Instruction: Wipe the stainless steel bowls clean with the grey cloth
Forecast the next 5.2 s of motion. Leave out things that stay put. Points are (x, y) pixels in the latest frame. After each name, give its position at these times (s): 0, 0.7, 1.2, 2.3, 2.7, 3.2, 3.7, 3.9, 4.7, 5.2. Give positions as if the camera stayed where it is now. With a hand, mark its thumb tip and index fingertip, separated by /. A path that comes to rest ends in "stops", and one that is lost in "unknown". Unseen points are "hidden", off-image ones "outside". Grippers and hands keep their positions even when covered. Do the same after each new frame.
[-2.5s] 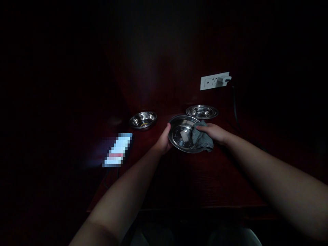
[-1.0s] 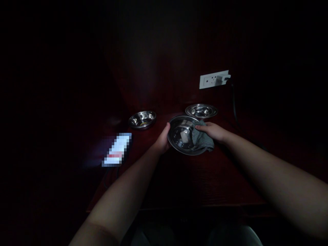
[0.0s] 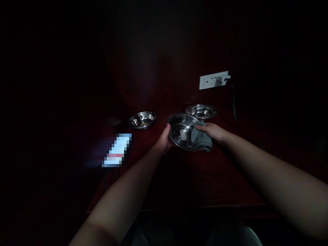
left hand: (169, 124)/(182, 125) (169, 124)/(181, 125) (168, 124)/(181, 124) (169, 123)/(182, 125) (169, 124)/(182, 124) (168, 123)/(176, 120) (174, 126)/(176, 123) (172, 125)/(177, 124) (170, 124)/(172, 120) (173, 126)/(173, 120)

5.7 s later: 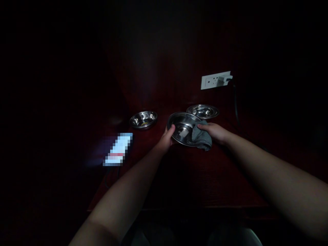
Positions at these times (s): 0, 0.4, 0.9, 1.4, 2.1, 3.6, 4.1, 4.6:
left hand: (174, 124)/(175, 121) (174, 124)/(175, 121) (174, 124)/(175, 121) (174, 124)/(175, 121) (174, 124)/(175, 121) (171, 123)/(181, 123) (169, 124)/(181, 125) (168, 123)/(181, 123)

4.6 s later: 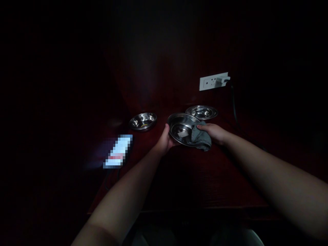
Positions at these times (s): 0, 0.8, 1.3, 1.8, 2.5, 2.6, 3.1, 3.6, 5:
stainless steel bowl: (186, 131) (186, 132) (186, 133) (186, 132) (186, 133) (186, 134) (188, 141) (193, 149) (187, 134)
grey cloth: (201, 137) (202, 138) (202, 138) (202, 138) (203, 138) (203, 139) (205, 142) (208, 147) (204, 137)
left hand: (167, 125)/(181, 124) (166, 124)/(181, 125) (166, 123)/(181, 123) (166, 125)/(180, 124) (167, 125)/(182, 127) (166, 125)/(182, 128) (164, 126)/(182, 131) (168, 127)/(186, 137) (167, 124)/(183, 129)
right hand: (197, 128)/(194, 129) (196, 128)/(195, 129) (195, 129)/(194, 130) (197, 128)/(194, 128) (195, 128)/(194, 130) (195, 129)/(194, 130) (195, 132)/(192, 133) (194, 136)/(193, 138) (196, 127)/(194, 129)

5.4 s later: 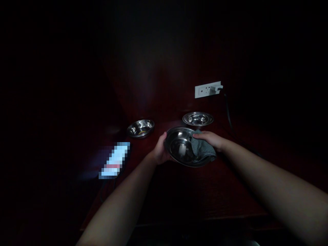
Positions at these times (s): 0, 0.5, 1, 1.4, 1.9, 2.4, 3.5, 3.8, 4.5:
grey cloth: (203, 148) (204, 149) (204, 148) (202, 146) (199, 143) (200, 144) (200, 145) (200, 145) (198, 142)
right hand: (192, 137)/(190, 138) (191, 138)/(189, 139) (191, 137)/(190, 139) (192, 135)/(191, 137) (192, 133)/(189, 135) (192, 135)/(190, 137) (192, 136)/(190, 137) (192, 135)/(191, 137) (194, 130)/(191, 133)

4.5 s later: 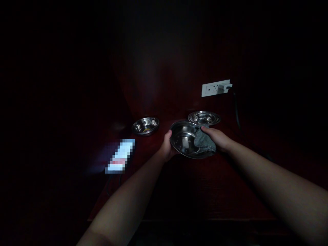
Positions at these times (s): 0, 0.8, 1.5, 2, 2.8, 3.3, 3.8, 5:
stainless steel bowl: (191, 140) (189, 128) (187, 124) (187, 135) (189, 135) (191, 143) (194, 143) (190, 150)
grey cloth: (204, 141) (204, 134) (202, 133) (206, 127) (203, 128) (190, 135) (192, 137) (188, 135)
left hand: (170, 130)/(185, 133) (183, 138)/(176, 123) (190, 148)/(195, 138) (199, 146)/(197, 135) (175, 132)/(183, 139) (178, 133)/(189, 136) (194, 144)/(194, 142) (180, 133)/(183, 131)
right hand: (200, 128)/(197, 132) (203, 125)/(202, 127) (203, 122)/(204, 126) (213, 116)/(209, 119) (206, 122)/(202, 118) (195, 135)/(187, 121) (194, 140)/(188, 127) (191, 159)/(184, 124)

